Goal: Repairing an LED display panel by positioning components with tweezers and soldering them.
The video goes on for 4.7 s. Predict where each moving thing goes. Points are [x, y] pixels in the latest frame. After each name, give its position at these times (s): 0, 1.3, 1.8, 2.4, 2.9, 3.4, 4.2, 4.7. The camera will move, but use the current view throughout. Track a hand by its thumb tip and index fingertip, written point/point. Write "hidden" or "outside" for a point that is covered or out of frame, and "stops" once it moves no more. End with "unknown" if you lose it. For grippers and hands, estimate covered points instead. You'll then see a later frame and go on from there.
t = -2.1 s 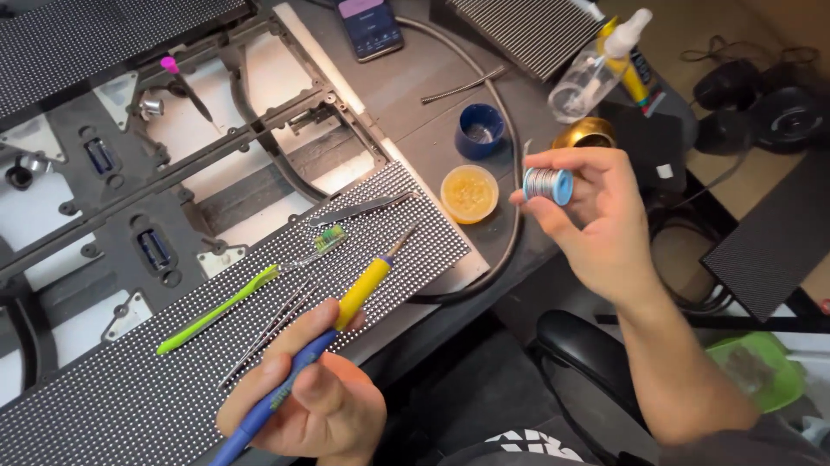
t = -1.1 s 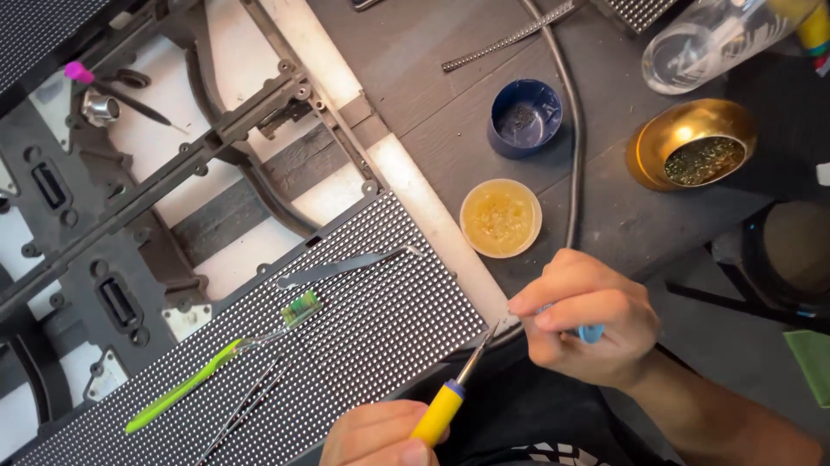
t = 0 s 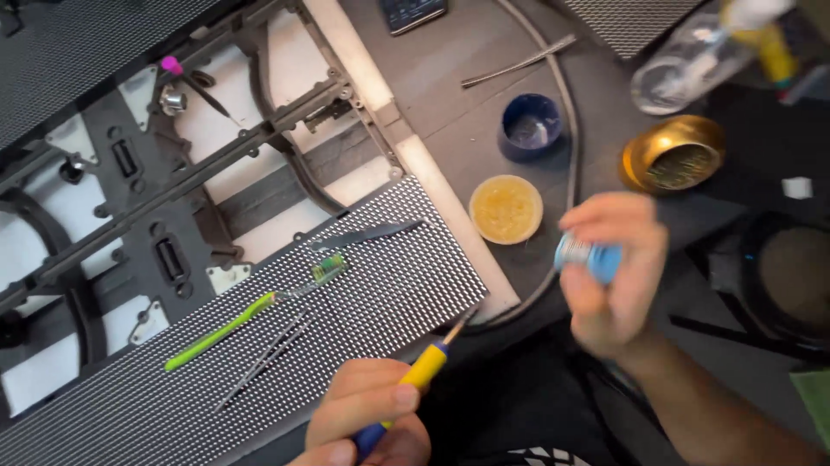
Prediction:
blue and yellow soldering iron: [405, 391] outside outside outside outside outside [332, 440] [386, 397]
blue spool of solder wire: [589, 258] [618, 354] [618, 354] [618, 354] [618, 354] [618, 354] [610, 328] [532, 321]
gold tip cleaner pot: [673, 154] [640, 239] [564, 292] [560, 316] [559, 308] [664, 164] stops
left hand: [400, 437]/[340, 447] outside outside outside outside outside [318, 462]/[299, 453] [351, 462]/[325, 434]
right hand: [573, 261]/[589, 239] [611, 292]/[678, 219] [526, 361]/[565, 297] [524, 381]/[561, 314] [527, 366]/[575, 309] [627, 215]/[700, 133] [596, 295]/[604, 266] [496, 306]/[533, 307]

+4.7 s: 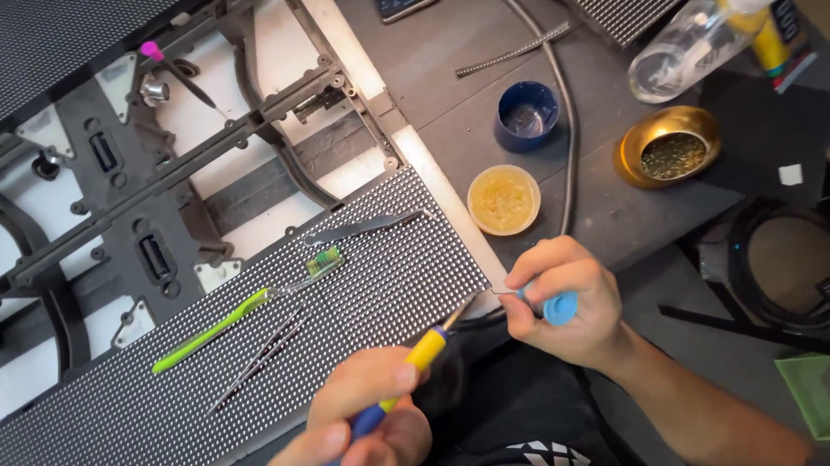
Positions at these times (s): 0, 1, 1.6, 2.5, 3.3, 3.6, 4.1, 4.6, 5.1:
blue and yellow soldering iron: [394, 388] [442, 393] [438, 404] [433, 406] [447, 377] [453, 372] outside [371, 437] [379, 446]
blue spool of solder wire: [551, 303] [563, 247] [570, 245] [575, 245] [585, 246] [591, 250] [552, 312] [517, 366] [548, 367]
left hand: [359, 459]/[331, 430] [429, 416]/[433, 392] [425, 429]/[435, 405] [418, 433]/[433, 414] [433, 401]/[438, 389] [443, 398]/[444, 383] outside/[359, 458] [403, 439]/[392, 422] outside/[353, 458]
right hand: [503, 293]/[542, 292] [519, 286]/[556, 279] [524, 287]/[556, 279] [525, 289]/[558, 279] [530, 289]/[561, 282] [534, 290]/[565, 283] unknown

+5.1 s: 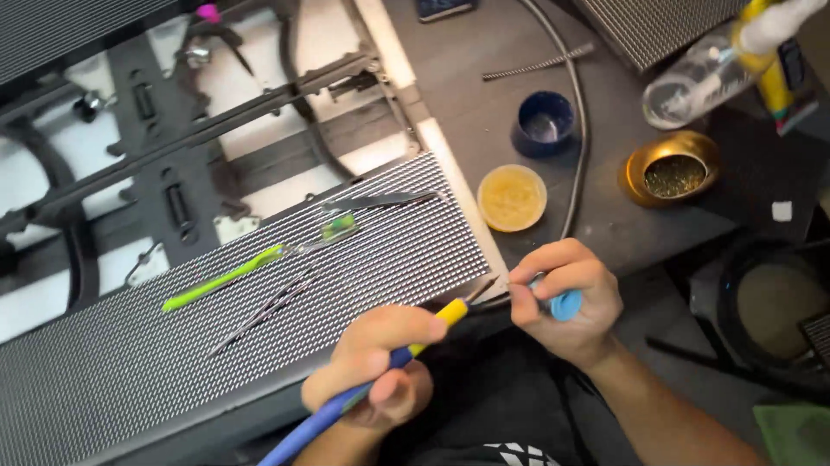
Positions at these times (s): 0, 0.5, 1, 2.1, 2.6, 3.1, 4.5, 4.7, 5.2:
blue and yellow soldering iron: [396, 359] [456, 312] [450, 316] [445, 338] [449, 326] [453, 320] [449, 327] [444, 341] [447, 336]
blue spool of solder wire: [558, 300] [577, 282] [577, 277] [568, 272] [568, 271] [572, 275] [564, 268] stops
left hand: [384, 389]/[371, 366] [438, 344]/[402, 329] [455, 328]/[449, 320] [438, 358]/[442, 350] [442, 347]/[443, 335] [445, 338]/[444, 329] [452, 335]/[440, 325] [437, 351]/[429, 332] [441, 345]/[431, 329]
right hand: [512, 281]/[545, 290] [529, 266]/[567, 271] [528, 266]/[566, 267] [522, 265]/[554, 265] [521, 264]/[553, 263] [525, 267]/[559, 268] [523, 261]/[548, 265] stops

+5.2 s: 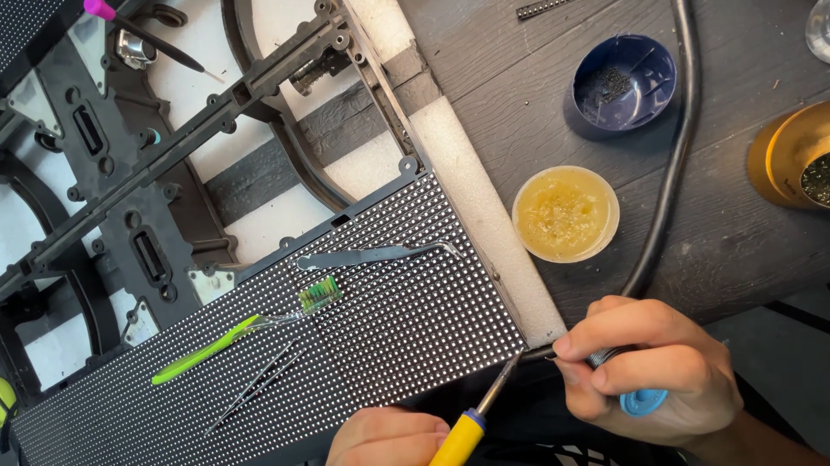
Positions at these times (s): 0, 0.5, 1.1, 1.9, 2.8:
left hand: [450, 458]/[437, 432] [450, 459]/[441, 435] outside/[437, 438] [456, 458]/[443, 444] [439, 465]/[434, 430]

